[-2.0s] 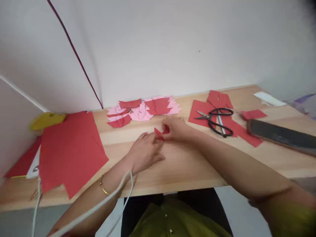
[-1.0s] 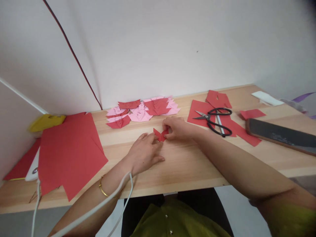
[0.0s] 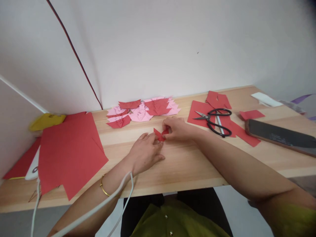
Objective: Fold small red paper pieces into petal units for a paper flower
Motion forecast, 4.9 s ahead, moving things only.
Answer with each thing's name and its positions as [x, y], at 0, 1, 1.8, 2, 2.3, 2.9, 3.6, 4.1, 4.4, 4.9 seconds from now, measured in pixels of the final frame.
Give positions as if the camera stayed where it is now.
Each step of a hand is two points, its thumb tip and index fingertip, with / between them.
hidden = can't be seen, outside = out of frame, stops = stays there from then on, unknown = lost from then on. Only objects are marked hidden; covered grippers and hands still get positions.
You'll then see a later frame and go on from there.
small folded red paper piece: [160, 134] [161, 135] [159, 129] [161, 127] [160, 129] [157, 126] stops
left hand: [164, 158]/[163, 148] [162, 152]/[163, 146] [158, 136]/[156, 141] [157, 132]/[157, 137] [155, 133]/[155, 136] [155, 132]/[153, 133] [155, 131]/[154, 132] [158, 133]/[157, 136] [159, 133]/[156, 137] [157, 132]/[154, 136]
right hand: [165, 136]/[166, 132] [166, 137]/[162, 131] [161, 136]/[158, 134] [161, 133]/[159, 132] [162, 131]/[158, 129] [163, 130]/[159, 130] [162, 130]/[161, 130] [162, 129]/[162, 129] [161, 130]/[162, 129] [159, 129]/[161, 126]

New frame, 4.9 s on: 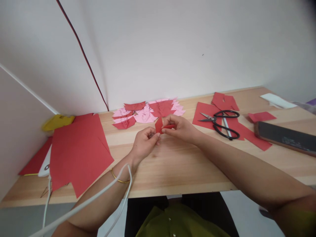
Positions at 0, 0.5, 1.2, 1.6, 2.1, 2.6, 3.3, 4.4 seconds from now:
small folded red paper piece: [160, 126] [160, 126] [162, 125] [165, 128] [166, 132] [165, 136] [165, 133] [164, 129]
right hand: [163, 131]/[166, 127] [163, 132]/[164, 126] [162, 131]/[162, 127] [161, 134]/[162, 131] [162, 134]/[159, 129] [162, 133]/[160, 131] [164, 133]/[160, 126] [161, 131]/[162, 136]

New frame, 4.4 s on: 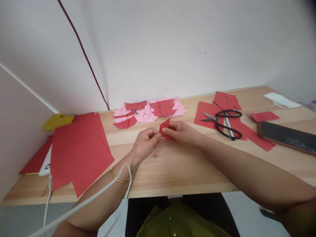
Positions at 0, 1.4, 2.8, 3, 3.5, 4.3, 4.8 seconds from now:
small folded red paper piece: [165, 128] [165, 134] stops
left hand: [163, 134]/[160, 138] [168, 148]/[168, 148] [169, 157]/[168, 146] [169, 158]/[168, 148] [166, 158]/[168, 144] [169, 159]/[168, 147] [169, 160]/[168, 149]
right hand: [162, 131]/[163, 135] [171, 138]/[173, 138] [168, 139]/[172, 136] [167, 138]/[171, 136] [171, 144]/[170, 137] [168, 136]/[172, 136] [167, 138]/[171, 136]

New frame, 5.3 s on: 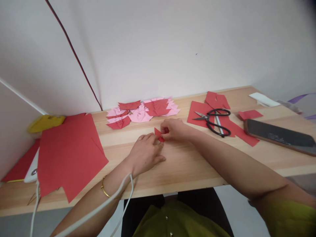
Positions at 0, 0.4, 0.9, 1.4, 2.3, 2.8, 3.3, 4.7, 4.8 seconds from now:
small folded red paper piece: [160, 134] [160, 134] [161, 134] [160, 134] [162, 134] [161, 133] [159, 128] [156, 128] [155, 127]
left hand: [165, 159]/[163, 149] [165, 159]/[163, 148] [165, 159]/[163, 149] [165, 158]/[162, 150] [164, 149]/[162, 147] [161, 144]/[157, 140] [154, 134]/[154, 136] [158, 134]/[158, 136] [158, 134]/[158, 136]
right hand: [163, 136]/[167, 135] [164, 137]/[166, 135] [164, 138]/[167, 134] [165, 136]/[168, 134] [169, 139]/[164, 132] [166, 132]/[171, 134] [163, 118]/[167, 125] [159, 131]/[158, 134] [158, 130]/[157, 133]

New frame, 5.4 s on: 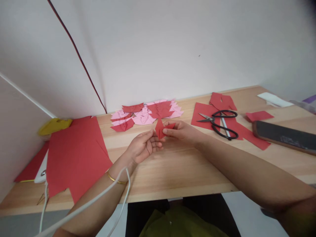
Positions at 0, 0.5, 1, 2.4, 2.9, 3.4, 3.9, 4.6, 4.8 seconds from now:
left hand: [154, 131]/[160, 136] [157, 135]/[156, 135] [157, 135]/[156, 135] [163, 138]/[160, 140] [162, 139]/[161, 140] [164, 139]/[162, 140] [164, 139]/[161, 135] [162, 139]/[162, 137] [160, 139]/[161, 137]
right hand: [164, 132]/[162, 134] [164, 130]/[161, 118] [163, 135]/[159, 135] [164, 134]/[164, 134] [163, 135]/[163, 135] [164, 135]/[165, 134] [164, 134]/[165, 129] [163, 133]/[162, 129] [162, 129]/[162, 129]

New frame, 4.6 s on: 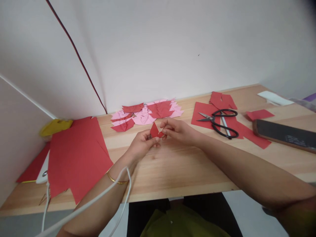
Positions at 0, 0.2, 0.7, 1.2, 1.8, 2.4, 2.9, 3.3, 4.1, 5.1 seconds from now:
small folded red paper piece: [156, 131] [156, 132] [157, 130] [162, 129] [163, 137] [163, 135] [163, 130] [165, 133] [164, 129] [164, 137]
left hand: [162, 139]/[162, 137] [160, 139]/[161, 136] [162, 139]/[161, 137] [160, 136]/[161, 136] [159, 137]/[159, 136] [162, 140]/[161, 143] [161, 137]/[161, 141] [161, 138]/[161, 141] [162, 139]/[161, 143] unknown
right hand: [163, 132]/[162, 128] [162, 129]/[162, 128] [161, 136]/[160, 133] [160, 134]/[160, 134] [161, 135]/[163, 136] [163, 138]/[162, 136] [160, 137]/[161, 135] [162, 125]/[163, 137] [162, 130]/[166, 137] [168, 138]/[170, 138]

